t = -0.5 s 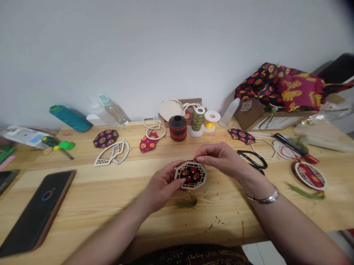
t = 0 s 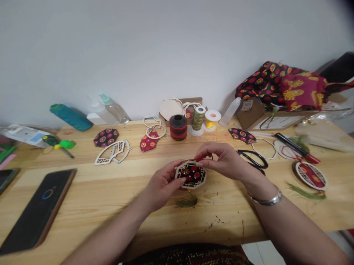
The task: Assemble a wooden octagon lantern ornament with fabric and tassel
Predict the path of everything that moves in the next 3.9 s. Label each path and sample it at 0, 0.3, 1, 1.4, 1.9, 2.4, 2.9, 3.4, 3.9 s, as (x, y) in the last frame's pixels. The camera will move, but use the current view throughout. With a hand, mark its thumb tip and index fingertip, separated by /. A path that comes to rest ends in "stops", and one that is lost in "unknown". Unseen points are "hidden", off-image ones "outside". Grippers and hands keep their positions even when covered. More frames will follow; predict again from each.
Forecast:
wooden octagon lantern ornament with fabric and tassel: (191, 174) (191, 174) (194, 179) (196, 183) (196, 183) (196, 182) (194, 179) stops
left hand: (187, 179)/(188, 161) (187, 178)/(187, 161) (188, 183)/(191, 166) (190, 187)/(193, 169) (189, 187)/(192, 169) (188, 187)/(191, 168) (188, 182)/(190, 164) stops
right hand: (196, 163)/(196, 161) (196, 163)/(196, 161) (199, 164)/(200, 166) (203, 169)/(202, 169) (202, 169)/(199, 165) (203, 169)/(199, 168) (200, 167)/(198, 166) (197, 164)/(196, 163) (196, 164)/(193, 158)

